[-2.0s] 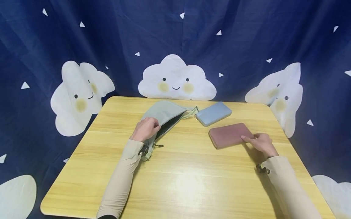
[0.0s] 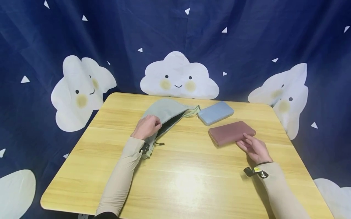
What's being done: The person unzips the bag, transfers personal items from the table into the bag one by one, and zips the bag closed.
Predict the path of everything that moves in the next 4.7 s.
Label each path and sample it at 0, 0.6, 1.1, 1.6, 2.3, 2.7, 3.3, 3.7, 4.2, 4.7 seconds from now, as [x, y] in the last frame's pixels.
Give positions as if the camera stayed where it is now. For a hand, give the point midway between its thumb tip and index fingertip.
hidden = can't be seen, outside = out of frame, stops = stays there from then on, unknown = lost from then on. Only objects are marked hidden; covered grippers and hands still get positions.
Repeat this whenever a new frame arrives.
maroon wallet: [232, 133] [223, 130] [211, 129] [198, 128] [184, 128] [180, 128] [176, 128] [175, 127] [173, 125] [170, 123]
right hand: [244, 134] [235, 131] [222, 130] [209, 128] [194, 128] [190, 127] [185, 125] [184, 123] [179, 119] [174, 116]

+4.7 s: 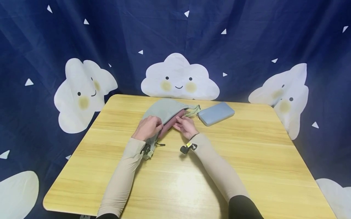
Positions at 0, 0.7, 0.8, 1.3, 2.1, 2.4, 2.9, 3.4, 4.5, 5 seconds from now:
right hand: [175, 117] [175, 122] [175, 122] [172, 124] [167, 125] [170, 125] [197, 117] [229, 109] [230, 115] [231, 112]

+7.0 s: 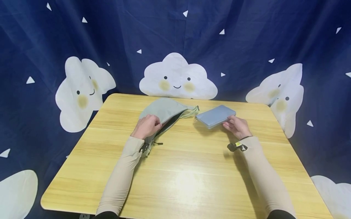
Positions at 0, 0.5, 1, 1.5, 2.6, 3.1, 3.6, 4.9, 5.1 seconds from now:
light blue wallet: [216, 116] [207, 119] [198, 125] [190, 130] [177, 127] [174, 122] [173, 120] [170, 122] [170, 122]
right hand: [227, 117] [220, 119] [210, 123] [201, 125] [187, 121] [185, 116] [183, 114] [179, 123] [179, 122]

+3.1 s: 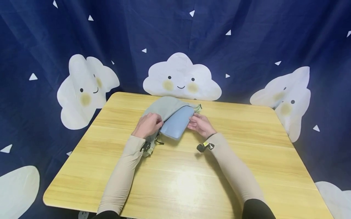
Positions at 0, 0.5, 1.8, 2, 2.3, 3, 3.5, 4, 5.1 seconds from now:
left hand: [160, 125] [159, 124] [160, 124] [159, 124] [159, 124] [160, 125] [162, 125] [162, 125] [140, 140]
right hand: [189, 116] [186, 114] [182, 124] [182, 123] [180, 121] [174, 117] [174, 117] [190, 115] [198, 104]

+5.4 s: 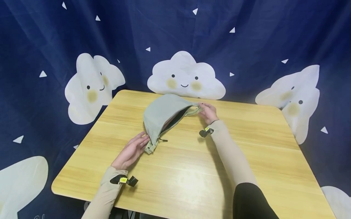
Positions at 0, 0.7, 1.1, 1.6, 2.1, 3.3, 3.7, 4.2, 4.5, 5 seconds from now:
gray-green waist bag: [165, 114] [168, 114] [174, 114] [188, 114] [192, 115] stops
left hand: [143, 136] [144, 131] [148, 126] [160, 118] [164, 113] [159, 125] stops
right hand: [200, 103] [204, 109] [209, 116] [222, 128] [226, 137] [167, 127] [166, 129] [168, 129] [169, 129] [172, 128]

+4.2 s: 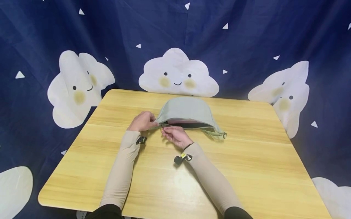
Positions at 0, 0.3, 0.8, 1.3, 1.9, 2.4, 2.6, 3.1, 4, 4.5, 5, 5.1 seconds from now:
right hand: [162, 130] [163, 130] [166, 128] [170, 128] [173, 127] [174, 127] [173, 126] [176, 126] [180, 127] [181, 127] stops

